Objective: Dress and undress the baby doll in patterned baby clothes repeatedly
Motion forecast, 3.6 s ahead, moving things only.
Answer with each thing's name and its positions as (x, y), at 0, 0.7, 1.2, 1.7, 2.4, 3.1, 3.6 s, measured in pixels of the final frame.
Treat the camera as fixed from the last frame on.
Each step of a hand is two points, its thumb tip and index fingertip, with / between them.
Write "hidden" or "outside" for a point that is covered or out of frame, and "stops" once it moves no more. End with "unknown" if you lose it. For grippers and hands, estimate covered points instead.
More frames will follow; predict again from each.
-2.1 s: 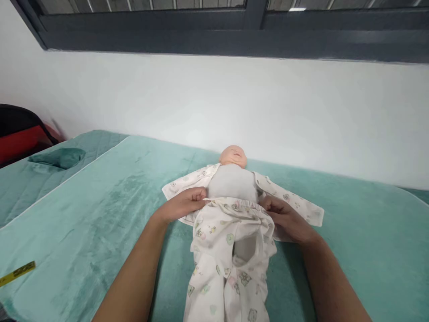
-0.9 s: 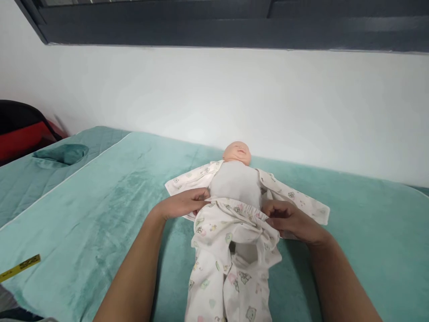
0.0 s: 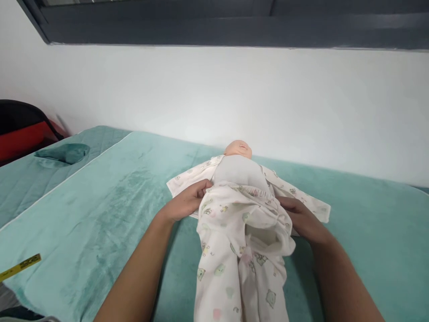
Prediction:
baby doll: (239, 174) (240, 174) (240, 172) (240, 171) (240, 171) (233, 167) (235, 165)
white patterned baby pants: (241, 247) (247, 247) (243, 243) (250, 243) (245, 242) (243, 233) (243, 227)
left hand: (214, 204)/(211, 199) (217, 210)/(217, 208) (214, 200)/(203, 196) (215, 191)/(205, 190) (213, 184)/(215, 181) (213, 178)/(220, 177) (213, 164)/(214, 168)
right hand: (270, 210)/(257, 209) (271, 218)/(256, 216) (264, 211)/(251, 207) (263, 211)/(258, 200) (266, 190)/(263, 187) (254, 177)/(253, 178) (255, 166)/(256, 174)

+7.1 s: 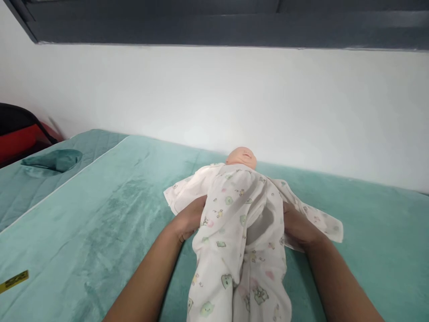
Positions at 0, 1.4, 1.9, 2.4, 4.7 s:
left hand: (226, 218)/(231, 202) (232, 221)/(233, 210) (230, 215)/(232, 205) (233, 219)/(232, 202) (214, 198)/(214, 193)
right hand: (261, 221)/(254, 209) (259, 224)/(250, 199) (259, 216)/(249, 198) (255, 227)/(243, 202) (255, 195)/(251, 188)

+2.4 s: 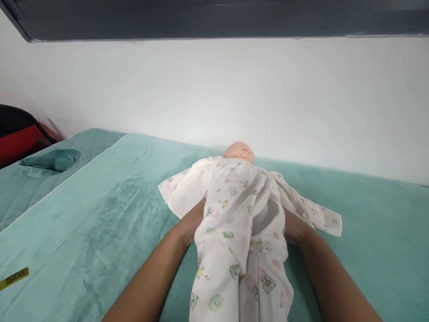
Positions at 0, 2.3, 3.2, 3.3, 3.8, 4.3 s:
baby doll: (239, 170) (234, 169) (234, 170) (233, 171) (230, 172) (230, 172)
left hand: (232, 215)/(231, 198) (212, 194)/(213, 190) (212, 193)/(213, 187) (211, 192)/(212, 186) (203, 185)/(208, 181) (204, 180)/(208, 177)
right hand: (255, 223)/(242, 198) (254, 191)/(251, 184) (266, 187)/(264, 185) (268, 183)/(264, 181) (246, 174)/(249, 180) (240, 167)/(241, 171)

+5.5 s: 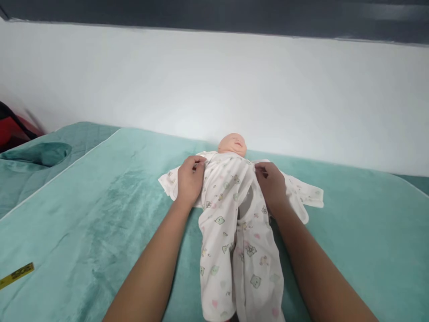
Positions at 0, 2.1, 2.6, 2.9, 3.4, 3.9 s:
baby doll: (230, 164) (234, 161) (233, 161) (234, 161) (233, 172) (234, 179)
white patterned baby pants: (237, 224) (246, 223) (245, 222) (244, 222) (238, 234) (237, 228)
white patterned baby shirt: (208, 157) (200, 162) (200, 162) (201, 162) (203, 171) (203, 171)
left hand: (202, 164)/(207, 162) (220, 178)/(221, 175) (223, 180)/(222, 175) (227, 181)/(222, 174) (211, 205)/(212, 201) (209, 233)/(214, 213)

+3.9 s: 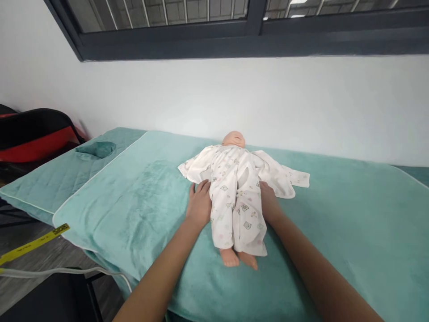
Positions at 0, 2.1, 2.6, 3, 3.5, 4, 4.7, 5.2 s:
baby doll: (235, 162) (232, 166) (232, 166) (231, 170) stops
white patterned baby pants: (237, 199) (223, 203) stops
right hand: (249, 195)/(245, 190) (241, 211)/(235, 208) (242, 210)/(234, 206) (247, 207)/(243, 207) (265, 216)/(255, 216) (266, 215)/(258, 217) (263, 216)/(253, 212) (248, 231)/(241, 228)

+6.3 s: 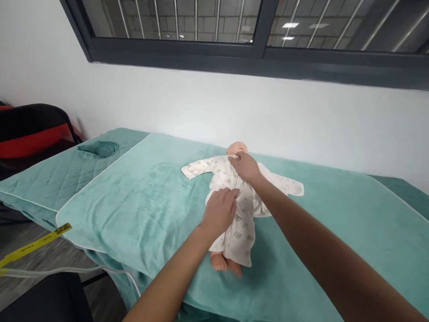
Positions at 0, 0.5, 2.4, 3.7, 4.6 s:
white patterned baby shirt: (232, 175) (234, 173) hidden (236, 178) (241, 179)
left hand: (233, 202)/(239, 194) (239, 202)/(246, 199) (206, 193)/(210, 198) (179, 169)/(181, 161) (205, 252)/(209, 236)
right hand: (232, 160)/(234, 160) (242, 153)/(238, 152) unknown

